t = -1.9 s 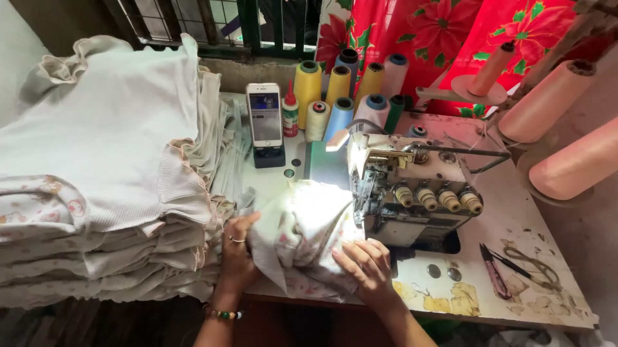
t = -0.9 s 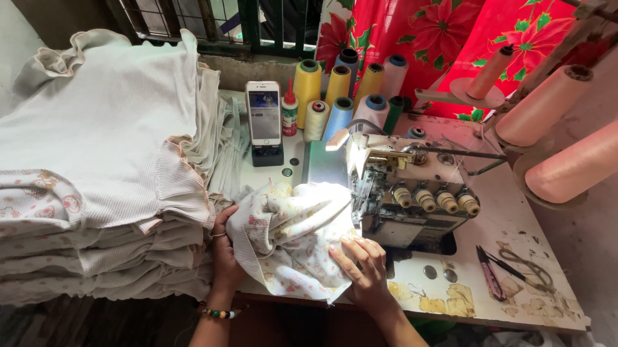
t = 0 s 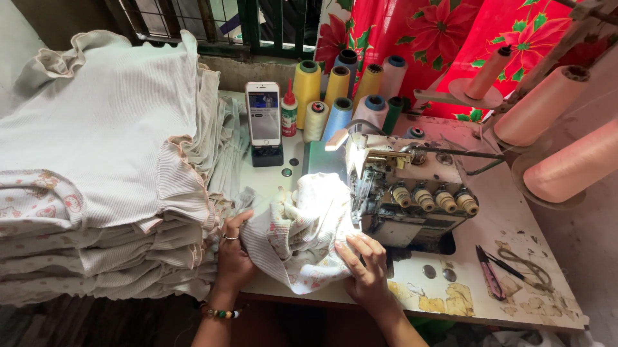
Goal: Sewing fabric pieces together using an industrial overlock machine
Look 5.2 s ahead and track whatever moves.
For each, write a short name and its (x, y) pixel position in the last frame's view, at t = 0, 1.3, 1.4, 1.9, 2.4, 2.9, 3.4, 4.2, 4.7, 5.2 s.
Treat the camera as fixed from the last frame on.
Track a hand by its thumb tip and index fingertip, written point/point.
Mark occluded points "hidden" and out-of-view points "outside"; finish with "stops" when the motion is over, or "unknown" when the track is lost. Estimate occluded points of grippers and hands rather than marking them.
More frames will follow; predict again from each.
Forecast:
white ribbed garment with printed lining: (301, 233) (299, 225) (299, 225) (303, 221) (301, 222) (299, 230) (300, 227) (300, 223) (304, 218) (293, 206)
left hand: (267, 241)/(249, 213) (257, 237)/(250, 228) (257, 238)/(251, 227) (256, 260)/(268, 232) (301, 298)/(292, 289) (331, 311)/(324, 307) (343, 288)/(336, 287) (348, 264)/(342, 264) (254, 244)/(268, 214) (277, 230)/(274, 208)
right hand: (355, 259)/(338, 244) (357, 258)/(345, 250) (353, 255)/(343, 246) (346, 246)/(351, 231) (349, 247)/(354, 234) (359, 251)/(353, 233) (351, 249)/(354, 233) (353, 249)/(353, 234) (347, 246)/(353, 231) (346, 246)/(354, 231)

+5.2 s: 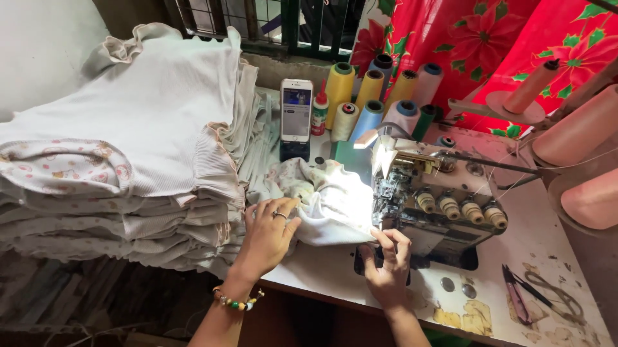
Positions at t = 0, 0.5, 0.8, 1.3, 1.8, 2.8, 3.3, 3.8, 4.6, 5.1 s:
white ribbed garment with printed lining: (317, 200) (326, 212) (324, 222) (321, 211) (325, 204) (308, 190) (304, 194) (300, 199) (319, 221) (302, 204)
pink thread snips: (516, 296) (516, 296) (516, 296) (516, 296) (516, 296) (516, 296) (507, 275) (378, 216) (507, 280) (524, 295)
left hand: (299, 221)/(298, 200) (306, 265)/(305, 269) (344, 308)/(348, 306) (354, 286)/(361, 279) (367, 267)/(365, 260) (361, 204)/(356, 186) (349, 199)/(342, 197) (350, 196)/(340, 193) (273, 208)/(273, 205) (284, 176)/(283, 170)
right hand: (365, 246)/(374, 232) (369, 248)/(374, 232) (366, 249)/(374, 234) (374, 253)/(373, 244) (376, 257)/(372, 253) (429, 246)/(435, 243) (510, 282)/(511, 282) (373, 228)/(379, 216) (488, 280)/(506, 271) (313, 240)/(315, 220)

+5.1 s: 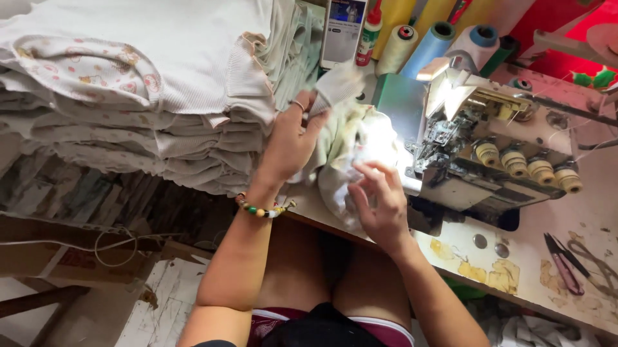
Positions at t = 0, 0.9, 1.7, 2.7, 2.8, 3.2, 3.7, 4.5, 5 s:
white ribbed garment with printed lining: (343, 145) (333, 110) (312, 145) (315, 164) (321, 160) (346, 183) (361, 170) (346, 160) (351, 168)
left hand: (326, 111)/(326, 103) (310, 59)/(295, 49) (324, 192)/(299, 174) (288, 192)/(290, 179) (283, 178)/(282, 169) (369, 196)/(341, 170) (403, 169)/(411, 119) (415, 161)/(421, 144) (421, 142)/(421, 128)
right hand: (350, 186)/(355, 165) (351, 91)/(352, 88) (312, 170)/(314, 172) (350, 183)/(356, 184) (356, 185)/(359, 189) (378, 208)/(377, 214) (410, 189)/(417, 202) (416, 190)/(427, 192) (425, 182)/(433, 183)

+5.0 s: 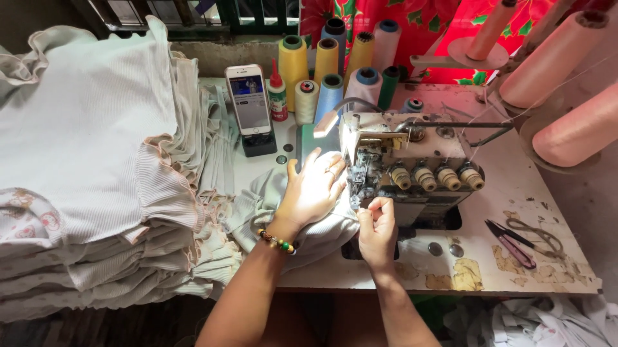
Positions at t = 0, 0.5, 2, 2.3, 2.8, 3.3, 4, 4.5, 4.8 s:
white ribbed garment with printed lining: (295, 220) (306, 217) (294, 205) (291, 203) (289, 199) (294, 193) (283, 201) (290, 201) (296, 202)
left hand: (345, 179)/(343, 164) (324, 214)/(322, 211) (339, 233)/(345, 228) (335, 222)/(339, 224) (336, 214)/(339, 213) (334, 219)/(340, 190) (337, 218)/(336, 199) (343, 213)/(332, 190) (345, 237)/(329, 208)
right hand: (365, 210)/(371, 209) (378, 218)/(380, 210) (368, 245)/(365, 243) (363, 243)/(362, 239) (358, 237)/(358, 233) (356, 223)/(357, 218) (345, 253)/(339, 250) (358, 234)/(344, 229) (355, 231)/(350, 222)

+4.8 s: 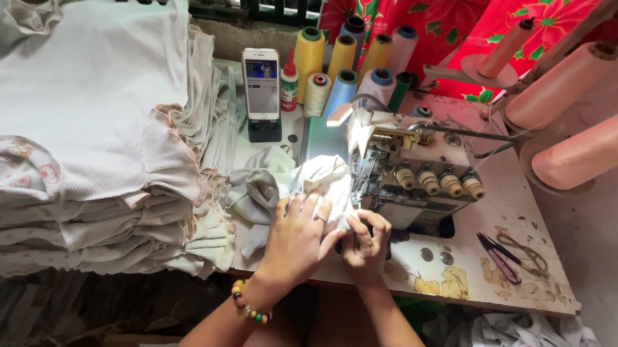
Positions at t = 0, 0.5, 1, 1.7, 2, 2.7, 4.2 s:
left hand: (343, 231)/(329, 200) (319, 251)/(319, 214) (313, 238)/(319, 244) (316, 225)/(306, 216) (297, 241)/(314, 228) (339, 254)/(345, 259) (351, 211)/(343, 192)

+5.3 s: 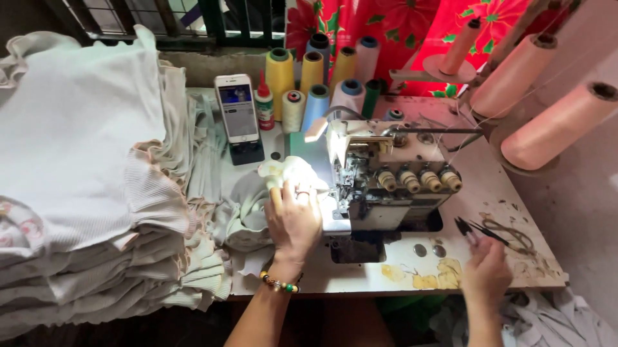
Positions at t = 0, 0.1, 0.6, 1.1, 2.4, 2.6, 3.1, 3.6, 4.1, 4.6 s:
white ribbed garment with printed lining: (268, 202) (265, 204) (264, 207) (270, 256) (247, 272) (221, 261) (269, 265) (290, 258) (293, 259) (296, 256)
pink thread snips: (471, 237) (444, 247) (339, 215) (461, 254) (480, 242) stops
left hand: (313, 190)/(293, 179) (312, 192)/(296, 188) (310, 193)/(297, 193) (288, 202)/(298, 203) (243, 291)/(242, 296) (206, 262)/(197, 246) (293, 222)/(265, 192) (324, 206)/(310, 174) (333, 204)/(335, 188) (332, 192)/(333, 179)
right hand: (487, 242)/(485, 243) (446, 244)/(438, 240) (344, 221)/(347, 208) (452, 251)/(463, 247) (271, 316)/(272, 313) (253, 272)/(252, 270) (298, 239)/(296, 239) (338, 227)/(345, 241) (352, 227)/(357, 227) (350, 225)/(357, 224)

